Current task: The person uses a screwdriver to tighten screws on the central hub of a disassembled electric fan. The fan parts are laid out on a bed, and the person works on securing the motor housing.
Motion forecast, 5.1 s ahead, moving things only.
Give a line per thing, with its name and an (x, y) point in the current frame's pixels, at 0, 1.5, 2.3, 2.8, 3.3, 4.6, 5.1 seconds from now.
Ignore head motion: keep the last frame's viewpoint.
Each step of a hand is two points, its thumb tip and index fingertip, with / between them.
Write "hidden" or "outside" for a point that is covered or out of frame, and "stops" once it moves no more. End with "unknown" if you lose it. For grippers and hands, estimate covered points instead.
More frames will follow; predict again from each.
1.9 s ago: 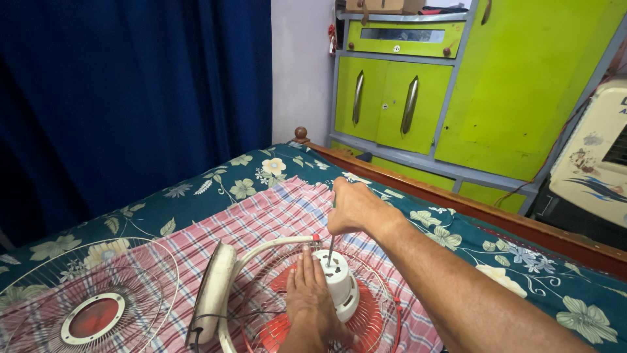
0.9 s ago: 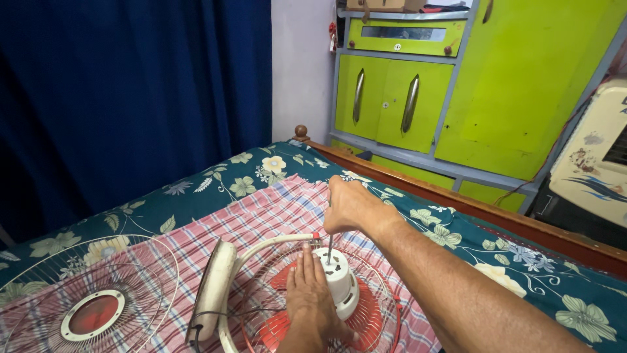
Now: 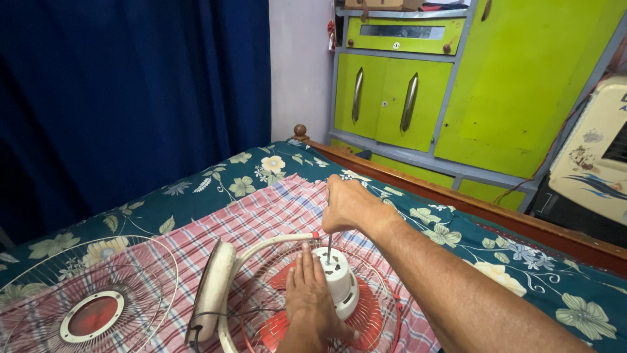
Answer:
left hand: (354, 344)/(310, 252) (357, 342)/(310, 252) (369, 333)/(319, 280) (363, 329)/(309, 285) (358, 320)/(298, 266) (364, 315)/(318, 241) (330, 263)/(323, 242)
right hand: (332, 213)/(337, 198) (329, 216)/(338, 198) (326, 214)/(332, 198) (329, 211)/(334, 197) (326, 209)/(331, 199) (331, 206)/(336, 194) (323, 205)/(326, 189)

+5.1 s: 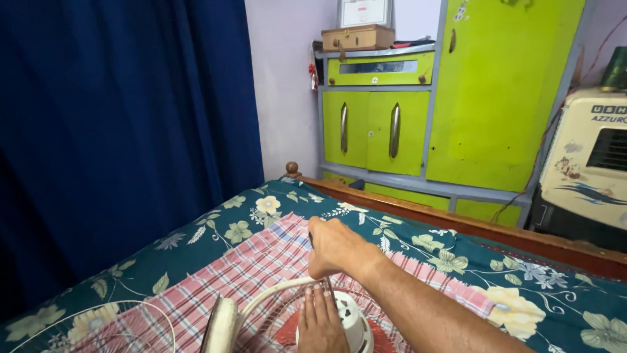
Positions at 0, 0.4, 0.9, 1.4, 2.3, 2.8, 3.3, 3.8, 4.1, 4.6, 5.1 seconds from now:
green-handled screwdriver: (322, 270) (326, 271) (331, 277) (325, 276) (328, 275) (329, 275) (334, 276) stops
left hand: (333, 313)/(324, 291) (349, 345)/(322, 299) outside/(316, 302) outside/(317, 302) outside/(315, 307) stops
right hand: (319, 256)/(321, 238) (315, 257)/(321, 241) (321, 262)/(331, 256) (316, 264)/(323, 251) (322, 264)/(328, 249) (322, 263)/(329, 253) (327, 263)/(338, 247) stops

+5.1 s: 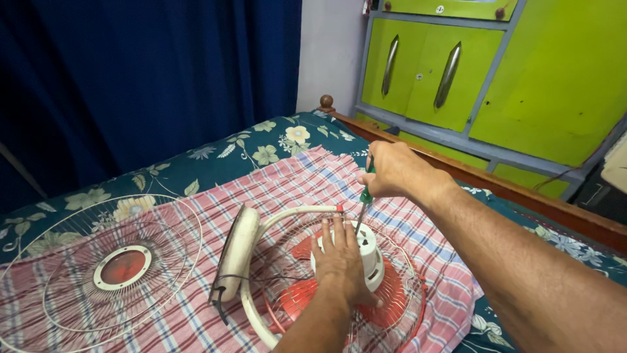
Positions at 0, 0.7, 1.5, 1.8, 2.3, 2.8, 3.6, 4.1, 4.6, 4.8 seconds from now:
right hand: (363, 181)/(375, 167) (359, 184)/(372, 167) (363, 182)/(378, 172) (364, 184)/(376, 167) (361, 185)/(374, 170) (359, 186)/(370, 167) (359, 188)/(378, 178) (367, 185)/(383, 177) (359, 186)/(375, 176) (358, 185)/(374, 174)

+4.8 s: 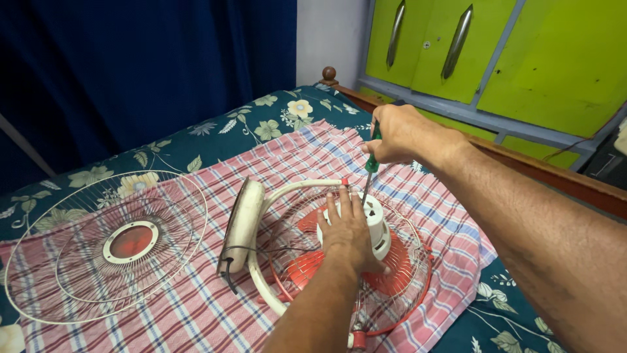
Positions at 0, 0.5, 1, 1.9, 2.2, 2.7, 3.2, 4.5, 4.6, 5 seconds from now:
green-handled screwdriver: (371, 164) (369, 165) (366, 164) (382, 158) (378, 167) (384, 163) (381, 163) (373, 161) stops
left hand: (386, 277)/(351, 192) (380, 270)/(349, 192) (369, 255)/(348, 193) (371, 251)/(368, 199) (368, 264)/(346, 198) (372, 269)/(358, 203) (375, 263)/(353, 199) (370, 261)/(351, 205) (371, 259)/(348, 197) (379, 265)/(347, 199)
right hand: (363, 152)/(379, 140) (362, 152)/(377, 138) (359, 151)/(370, 139) (385, 147)/(394, 133) (379, 153)/(389, 142) (383, 150)/(397, 138) (376, 149)/(382, 133) (373, 149)/(380, 142) (377, 145)/(384, 136) (375, 150)/(383, 141)

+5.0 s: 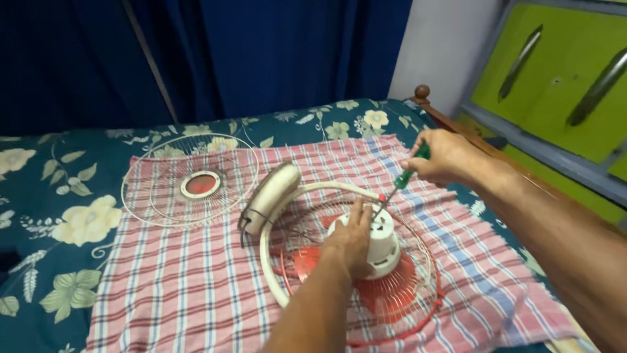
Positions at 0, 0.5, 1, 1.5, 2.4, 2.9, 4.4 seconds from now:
left hand: (370, 276)/(366, 204) (356, 276)/(352, 204) (376, 274)/(371, 204) (370, 267)/(367, 198) (365, 267)/(368, 212) (371, 259)/(368, 194) (367, 266)/(371, 202)
right hand: (405, 167)/(419, 161) (403, 175)/(415, 170) (407, 169)/(423, 160) (414, 166)/(430, 164) (412, 165)/(425, 164) (401, 157)/(420, 150) (393, 162)/(411, 150)

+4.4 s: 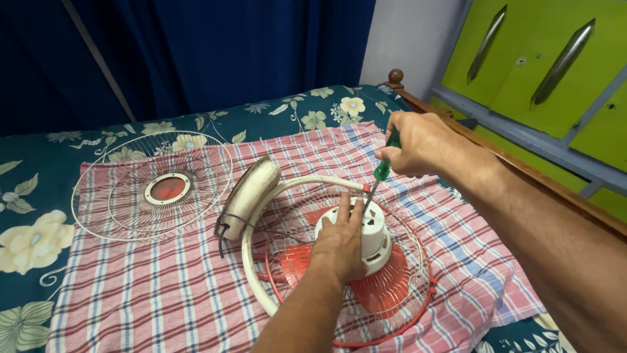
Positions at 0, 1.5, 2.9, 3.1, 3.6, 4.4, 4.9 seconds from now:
left hand: (359, 269)/(356, 199) (360, 268)/(360, 202) (366, 264)/(350, 197) (376, 243)/(352, 194) (374, 239)/(352, 195) (367, 251)/(349, 198) (373, 277)/(341, 194)
right hand: (379, 157)/(395, 142) (372, 158)/(389, 146) (384, 160)/(379, 149) (385, 161)/(382, 150) (386, 156)/(385, 146) stops

